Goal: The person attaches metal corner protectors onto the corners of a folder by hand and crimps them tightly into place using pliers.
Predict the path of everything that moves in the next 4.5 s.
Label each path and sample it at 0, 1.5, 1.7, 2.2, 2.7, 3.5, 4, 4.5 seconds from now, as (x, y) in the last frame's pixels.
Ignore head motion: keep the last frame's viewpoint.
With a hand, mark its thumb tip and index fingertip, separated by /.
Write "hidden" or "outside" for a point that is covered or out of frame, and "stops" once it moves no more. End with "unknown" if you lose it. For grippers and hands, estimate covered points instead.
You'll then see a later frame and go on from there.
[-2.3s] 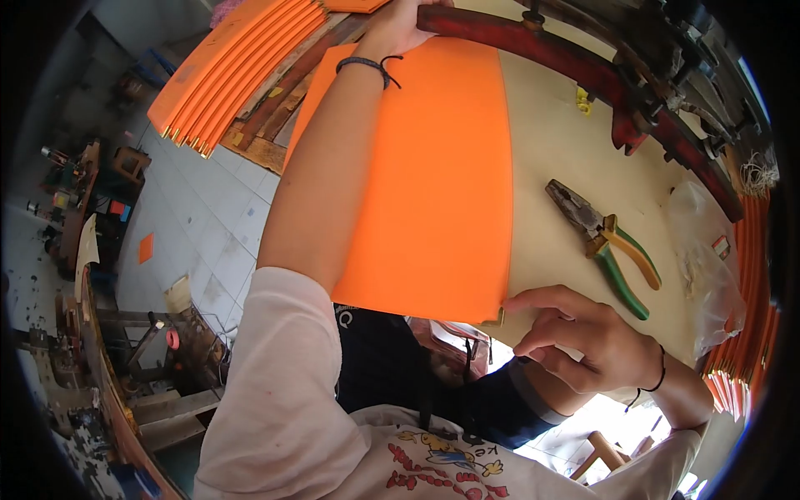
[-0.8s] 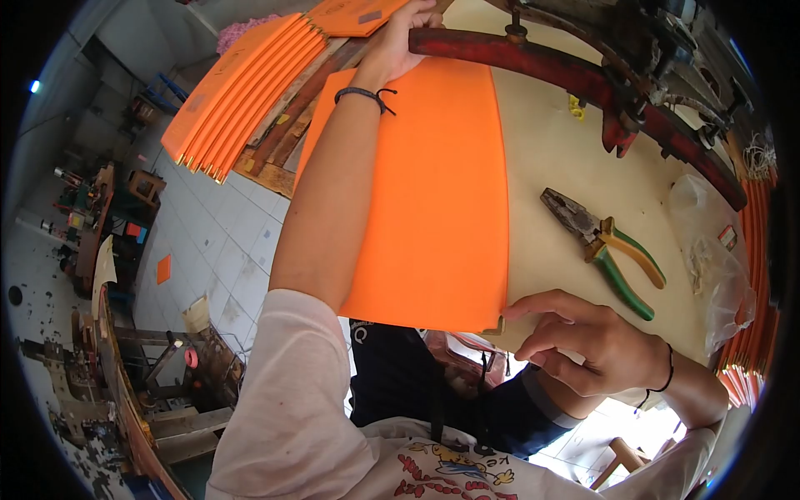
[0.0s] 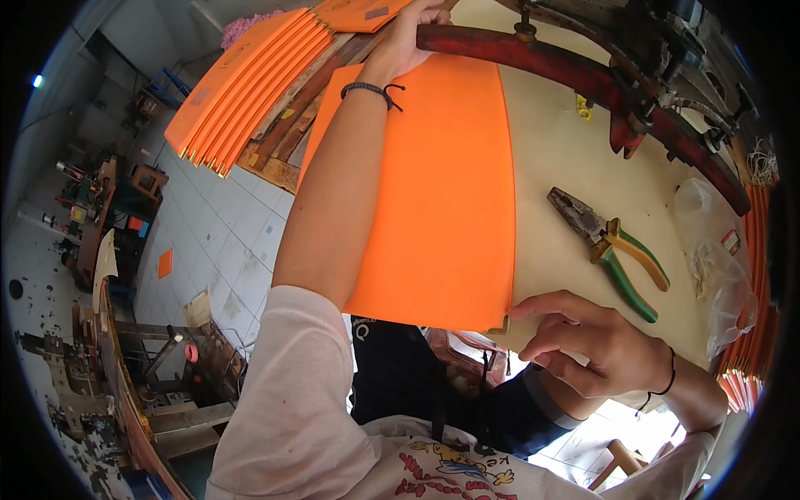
right hand: (553, 356)/(536, 356) (537, 345)/(553, 252) (533, 354)/(546, 262) (528, 370)/(506, 309) (538, 362)/(506, 309) (542, 347)/(509, 309) (536, 347)/(511, 308) (546, 341)/(513, 307)

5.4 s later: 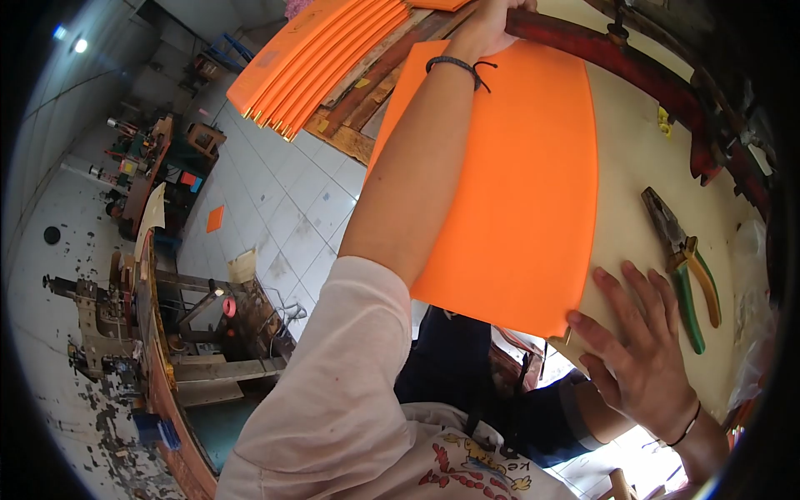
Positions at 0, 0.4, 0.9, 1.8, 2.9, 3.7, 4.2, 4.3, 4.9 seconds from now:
right hand: (599, 357)/(574, 318) (597, 360)/(575, 320) (596, 360)/(577, 320) (594, 360)/(575, 317) (596, 359)/(577, 317) (595, 362)/(579, 321) (595, 366)/(574, 330) stops

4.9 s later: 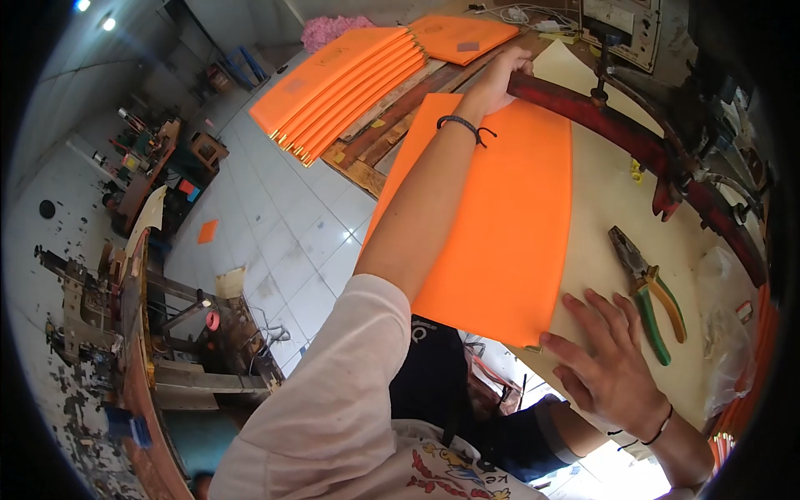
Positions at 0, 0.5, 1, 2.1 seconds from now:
left hand: (526, 51)/(526, 74) (529, 53)/(526, 75) (526, 50)/(524, 73) (502, 52)/(507, 64)
right hand: (566, 373)/(546, 342) (567, 370)/(551, 338) (567, 371)/(549, 336) (571, 374)/(563, 334)

